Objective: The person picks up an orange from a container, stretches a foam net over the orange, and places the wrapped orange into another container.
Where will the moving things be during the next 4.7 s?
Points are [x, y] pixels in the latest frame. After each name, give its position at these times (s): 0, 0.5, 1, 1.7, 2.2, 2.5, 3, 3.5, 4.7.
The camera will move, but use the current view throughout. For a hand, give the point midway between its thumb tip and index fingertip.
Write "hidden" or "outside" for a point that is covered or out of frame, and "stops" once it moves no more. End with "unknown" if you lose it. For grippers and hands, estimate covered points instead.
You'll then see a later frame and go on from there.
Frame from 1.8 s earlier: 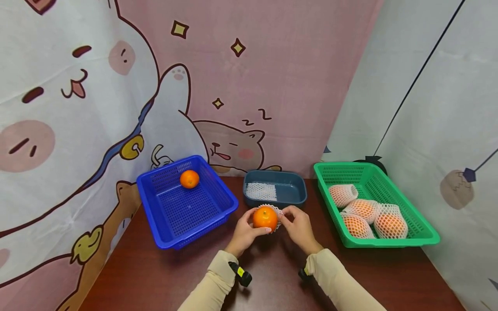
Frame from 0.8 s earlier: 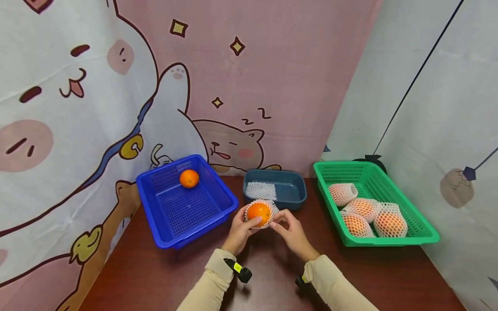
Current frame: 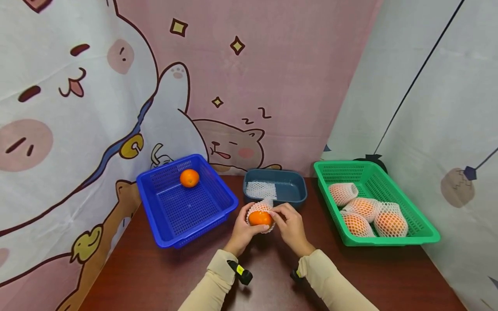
orange: [261, 218] [262, 214] [263, 214] [268, 225] [269, 222] [268, 224] [272, 225] [275, 227] [328, 172]
white foam net: [262, 211] [265, 211] [264, 213] [268, 225] [267, 221] [267, 224] [269, 225] [272, 227] [326, 172]
left hand: [266, 214] [265, 211] [264, 213] [268, 222] [269, 217] [269, 220] [263, 215] [242, 205] [233, 213]
right hand: [275, 214] [273, 219] [273, 219] [275, 222] [273, 221] [273, 224] [274, 224] [277, 225] [333, 171]

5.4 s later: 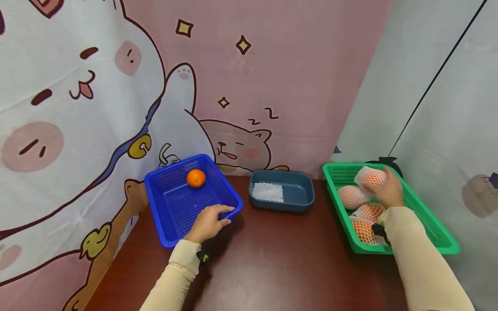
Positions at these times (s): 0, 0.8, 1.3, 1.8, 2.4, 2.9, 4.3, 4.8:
orange: [373, 180] [380, 196] stops
white foam net: [371, 179] [379, 195] stops
orange: [196, 178] [196, 178] [196, 178] [196, 178] [196, 178] [196, 178] [200, 182] [204, 186]
left hand: [238, 216] [238, 215] [238, 215] [238, 215] [238, 215] [237, 212] [204, 182] [211, 186]
right hand: [382, 174] [395, 195] [386, 174] [347, 186] [345, 211] stops

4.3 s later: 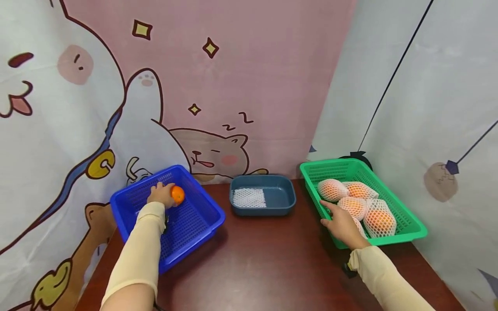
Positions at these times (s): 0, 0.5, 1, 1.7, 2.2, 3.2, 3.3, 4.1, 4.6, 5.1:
orange: [176, 194] [180, 199] [194, 181] [244, 223] [252, 241] stops
left hand: [180, 194] [188, 198] [203, 181] [253, 219] [260, 238] [241, 232] [231, 229] [215, 234] stops
right hand: [327, 211] [327, 210] [327, 210] [328, 210] [328, 210] [328, 211] [328, 210] [325, 202] [283, 181] [256, 186]

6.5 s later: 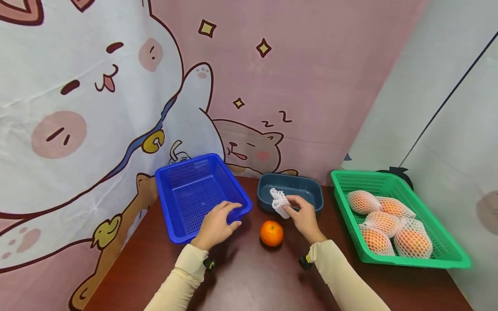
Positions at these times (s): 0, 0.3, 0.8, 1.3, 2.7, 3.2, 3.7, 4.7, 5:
orange: [272, 233] [272, 233] [272, 233] [272, 233] [273, 231] [273, 230] [273, 219] [287, 230] [282, 229]
white foam net: [280, 203] [278, 214] [277, 219] [280, 227] [303, 226] [302, 230] [299, 230] [295, 219] [296, 225]
left hand: [248, 215] [271, 213] [268, 220] [283, 220] [282, 228] [282, 230] [279, 217] [290, 227] [286, 227]
right hand: [289, 202] [287, 215] [295, 219] [298, 230] [305, 223] [304, 227] [302, 228] [299, 227] [303, 220]

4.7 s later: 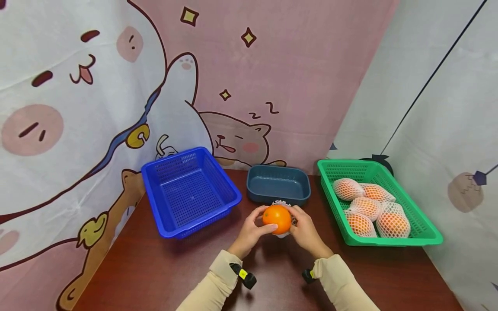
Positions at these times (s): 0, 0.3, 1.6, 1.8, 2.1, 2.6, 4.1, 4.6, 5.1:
orange: [276, 219] [271, 220] [265, 216] [265, 215] [267, 217] [277, 227] [279, 229] [296, 230] [320, 220]
white foam net: [284, 209] [285, 214] [272, 211] [270, 212] [268, 217] [274, 229] [276, 230] [293, 230] [316, 220]
left hand: [279, 217] [275, 217] [268, 214] [266, 214] [265, 216] [272, 224] [264, 219] [236, 210] [230, 211]
right hand: [288, 216] [292, 210] [277, 224] [273, 227] [290, 218] [281, 225] [282, 229] [300, 229] [323, 218]

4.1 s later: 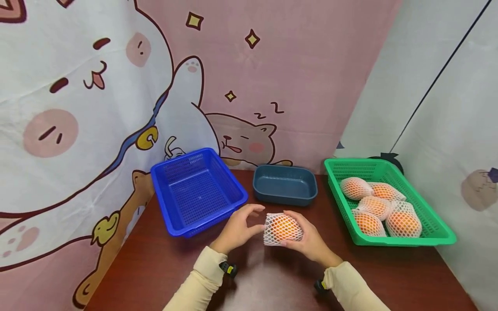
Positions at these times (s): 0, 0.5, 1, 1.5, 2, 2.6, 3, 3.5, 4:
orange: [285, 228] [302, 229] [326, 219] [357, 184] [356, 185] [351, 190] stops
white foam net: [282, 229] [299, 229] [322, 219] [352, 183] [351, 185] stops
left hand: [270, 218] [242, 209] [236, 210] stops
right hand: [288, 228] [306, 228] [329, 217] [361, 182] [361, 181] [353, 187] [360, 189] stops

